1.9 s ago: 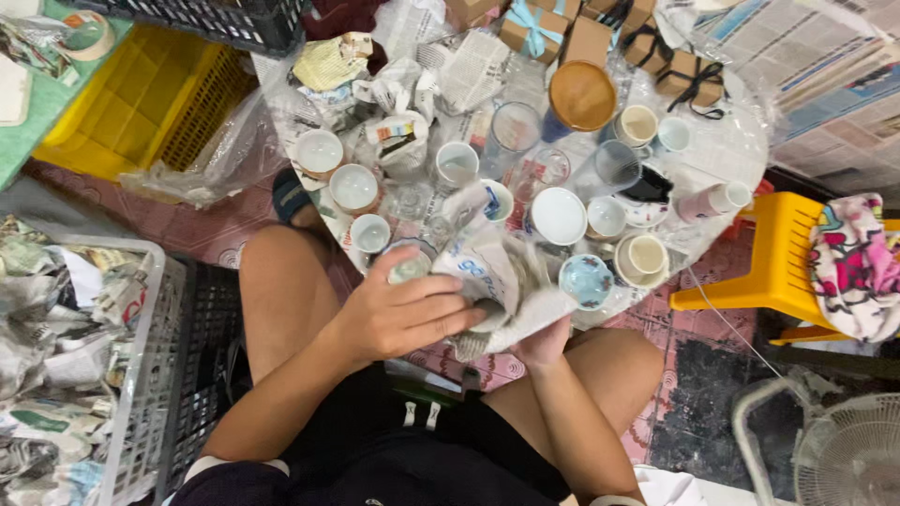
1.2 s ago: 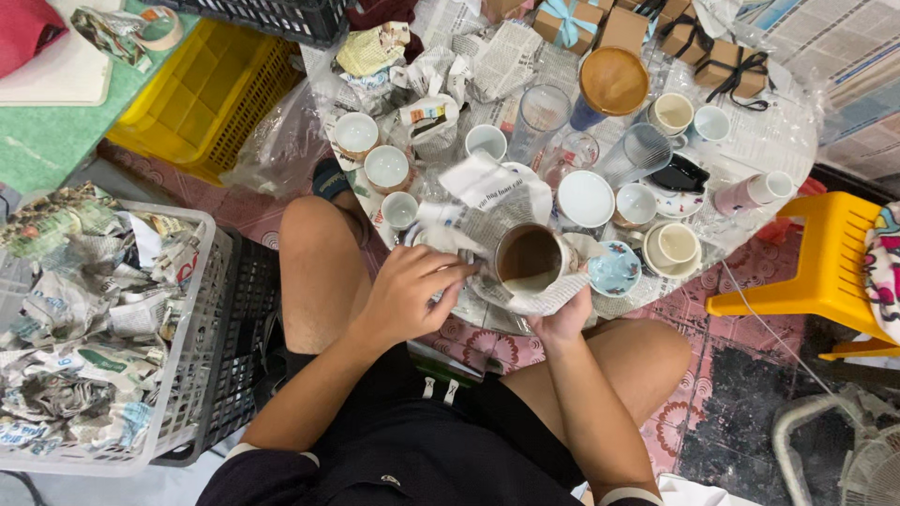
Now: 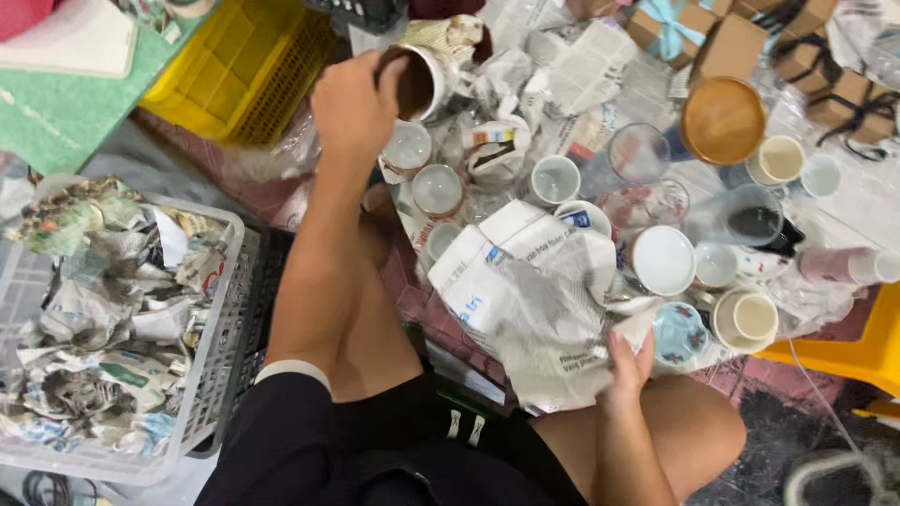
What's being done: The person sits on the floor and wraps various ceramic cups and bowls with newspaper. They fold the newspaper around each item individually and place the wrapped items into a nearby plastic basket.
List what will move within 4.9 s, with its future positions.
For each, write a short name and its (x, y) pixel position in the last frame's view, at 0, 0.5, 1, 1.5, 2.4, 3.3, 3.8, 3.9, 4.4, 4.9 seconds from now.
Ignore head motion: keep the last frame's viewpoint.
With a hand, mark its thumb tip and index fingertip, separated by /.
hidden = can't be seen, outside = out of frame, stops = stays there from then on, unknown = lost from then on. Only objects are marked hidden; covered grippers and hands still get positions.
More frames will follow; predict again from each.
brown and white ceramic mug: (416, 82) (462, 108) (456, 118) (441, 116) stops
newspaper sheet with blue lettering: (537, 302) (530, 345) (516, 330) (476, 289) (323, 304) (320, 305) (360, 305) (361, 313) (336, 348) (362, 362)
left hand: (404, 61)/(385, 67) (447, 94)/(435, 96) (446, 99)/(432, 104) (379, 332)/(362, 270) (297, 343)/(314, 332) (337, 353)/(351, 327) (365, 353)/(374, 335) (363, 356)/(365, 331) (312, 325)/(322, 314) (344, 344)/(346, 328)
right hand: (615, 340)/(633, 312) (602, 355)/(621, 323) (592, 342)/(606, 312) (528, 343)/(553, 294) (387, 344)/(382, 310) (331, 404)/(317, 394) (400, 382)/(404, 354) (398, 382)/(399, 361) (392, 395)/(393, 383) (401, 375)/(401, 363)

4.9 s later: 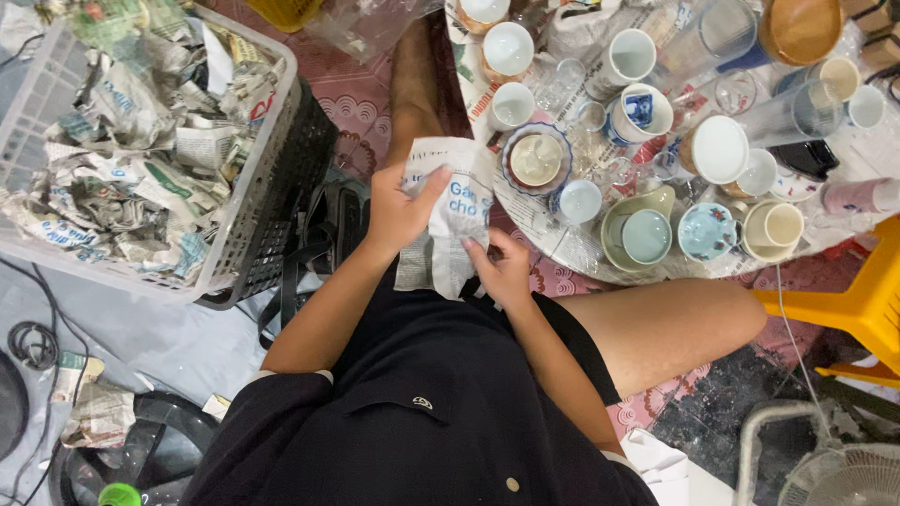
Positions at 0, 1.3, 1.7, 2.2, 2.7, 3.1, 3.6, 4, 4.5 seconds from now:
newspaper sheet with blue lettering: (444, 214) (569, 221) (534, 240) (513, 212) (514, 267) (502, 255) (513, 223) (497, 221) (505, 241)
left hand: (447, 175)/(447, 165) (513, 266)/(513, 247) (526, 260)/(528, 235) (506, 221)/(504, 204) (500, 248)/(500, 235) (499, 239)/(497, 224) (501, 235)/(503, 209) (498, 224)/(497, 208) (485, 233)/(496, 226)
right hand: (468, 243)/(470, 231) (640, 191)/(643, 186) (591, 207)/(605, 194) (529, 224)/(530, 215) (544, 232)/(533, 226) (528, 250)/(525, 221) (533, 227)/(595, 187) (524, 231)/(526, 217) (537, 229)/(537, 223)

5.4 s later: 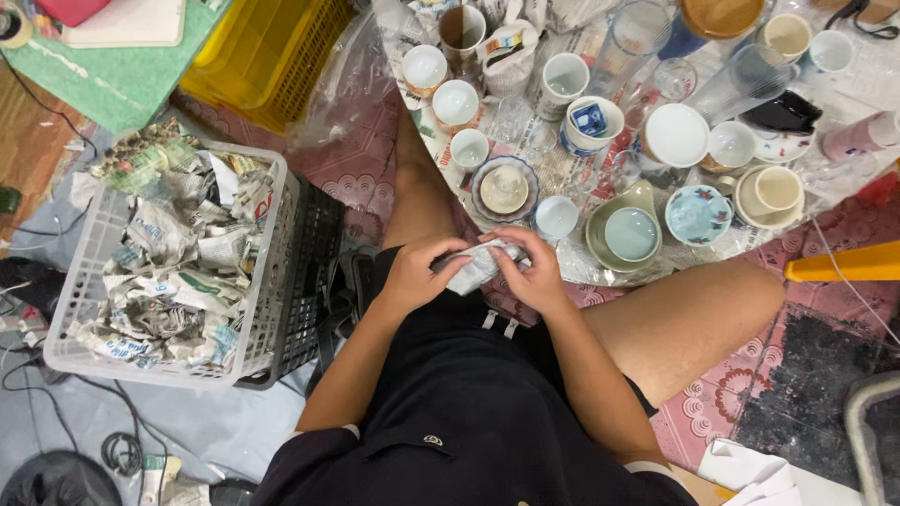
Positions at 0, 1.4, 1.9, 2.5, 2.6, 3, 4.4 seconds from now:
newspaper sheet with blue lettering: (478, 264) (469, 248) (466, 274) (463, 259) (460, 249) (459, 257) hidden
left hand: (466, 261)/(464, 247) (456, 250)/(459, 237) (451, 258)/(455, 255) (432, 249)/(444, 236) (438, 251)/(441, 232) (434, 263)/(442, 247) (247, 246)/(240, 243)
right hand: (493, 250)/(497, 230) (482, 256)/(487, 255) (488, 263)/(475, 249) (473, 255)/(476, 229) (474, 254)/(479, 229) (473, 257)/(468, 242) (346, 318)/(328, 303)

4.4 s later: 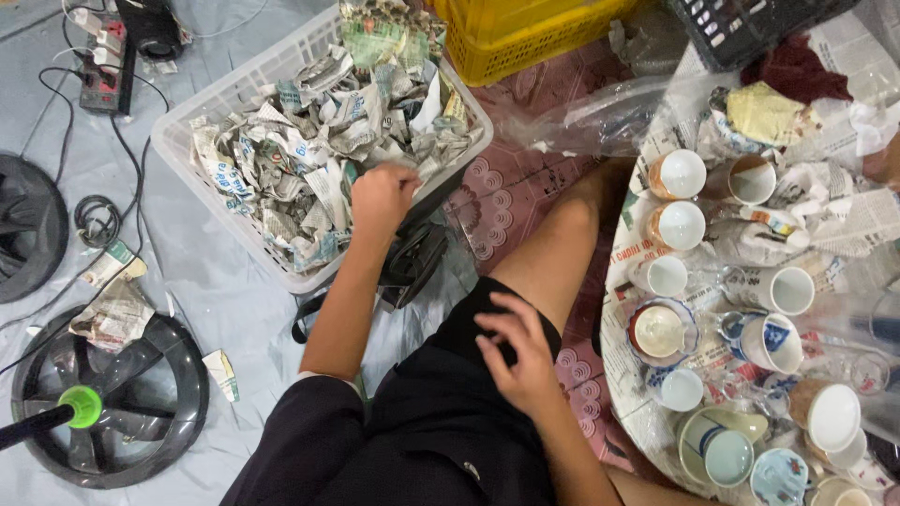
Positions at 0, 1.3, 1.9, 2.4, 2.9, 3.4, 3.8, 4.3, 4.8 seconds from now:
newspaper piece with red lettering and yellow patch: (762, 115) (762, 115) (762, 115) (787, 140) (773, 133) (782, 101) (630, 348) (609, 364) (630, 373)
left hand: (415, 179)/(412, 172) (513, 224)/(503, 195) (776, 280)/(808, 274) (766, 156)/(827, 117) (764, 166)/(805, 115) (796, 146)/(806, 88) (621, 345)/(635, 344) (605, 366)/(617, 347) (620, 358)/(628, 350)
right hand: (483, 339)/(484, 318) (547, 382)/(553, 364) (700, 429)/(719, 412) (703, 396)/(726, 380) (696, 403)/(715, 383) (694, 402)/(712, 383) (681, 411)/(726, 397) (662, 422)/(675, 411) (690, 411)/(714, 390)

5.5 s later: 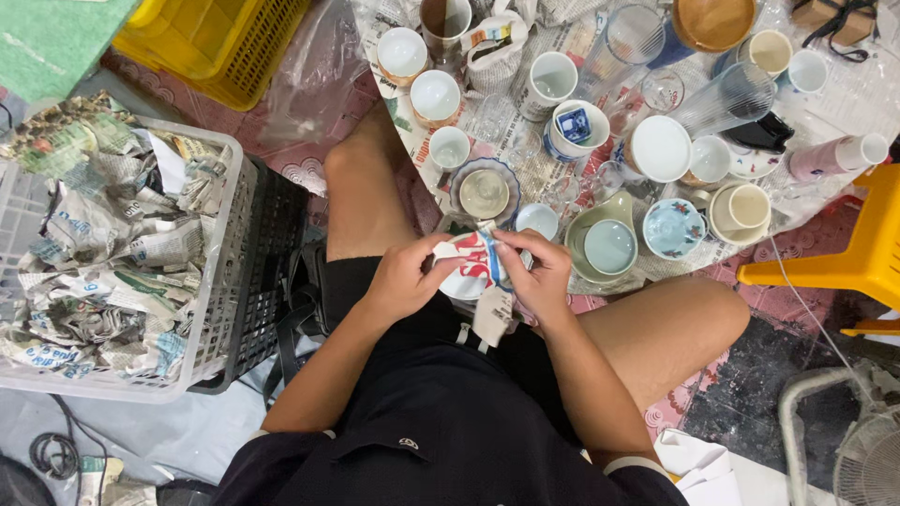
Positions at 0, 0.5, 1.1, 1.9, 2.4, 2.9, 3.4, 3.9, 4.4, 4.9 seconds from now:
newspaper piece with red lettering and yellow patch: (475, 274) (522, 260) (503, 270) (494, 258) (458, 227) (457, 245) (435, 257) (464, 272) (468, 246) (449, 266)
small white saucer: (458, 273) (432, 211) (433, 86) stops
left hand: (461, 262)/(455, 242) (406, 191)/(414, 193) (408, 63)/(401, 68) (447, 132)/(438, 104) (469, 219)/(461, 186) (438, 211)/(443, 209) (403, 186)/(404, 179) (446, 250)/(445, 216) (429, 225)/(430, 208) (421, 240)/(421, 243)
right hand: (502, 246)/(500, 234) (555, 227)/(556, 219) (528, 242)/(526, 238) (520, 232)/(515, 227) (519, 258)/(516, 196) (496, 239)/(497, 219) (453, 292)/(459, 229) (505, 222)/(496, 222) (487, 239)/(486, 221) (509, 250)/(489, 244)

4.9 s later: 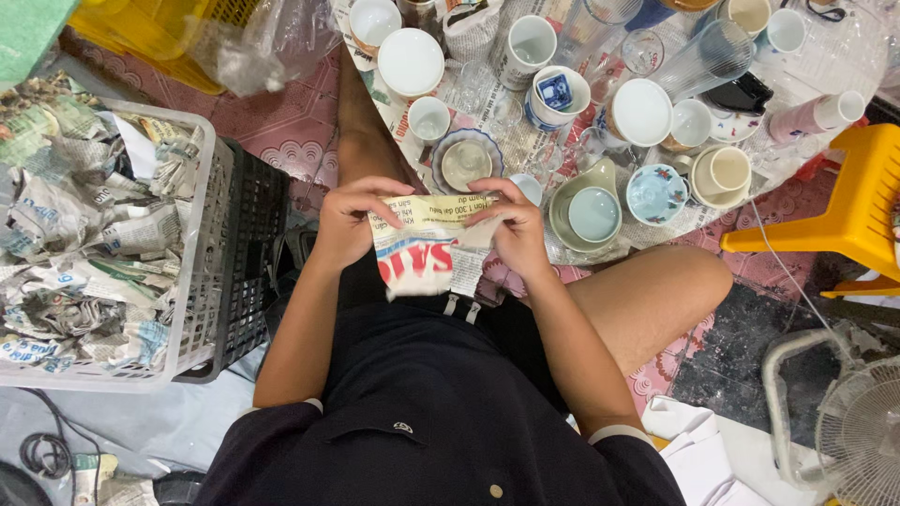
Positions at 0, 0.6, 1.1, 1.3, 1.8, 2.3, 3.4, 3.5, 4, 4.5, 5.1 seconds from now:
newspaper piece with red lettering and yellow patch: (429, 242) (437, 214) (439, 207) (443, 205) (482, 196) (537, 160) (482, 197) (460, 201) (342, 230) (279, 271) (312, 299)
left hand: (400, 218)/(400, 221) (371, 188)/(385, 154) (409, 200)/(409, 180) (416, 208)/(414, 185) (472, 178)/(473, 157) (498, 170)/(486, 105) (464, 214)/(455, 135) (440, 213)/(426, 144) (318, 247)/(310, 211) (239, 287)/(234, 291) (311, 289)/(304, 269)
right hand: (491, 226)/(471, 221) (479, 210)/(475, 189) (472, 215)/(489, 170) (470, 218)/(488, 184) (508, 213)/(513, 187) (563, 181)/(562, 171) (513, 207)/(510, 194) (496, 208)/(494, 196) (389, 198)/(399, 197) (348, 219)/(322, 220) (344, 274)/(329, 259)

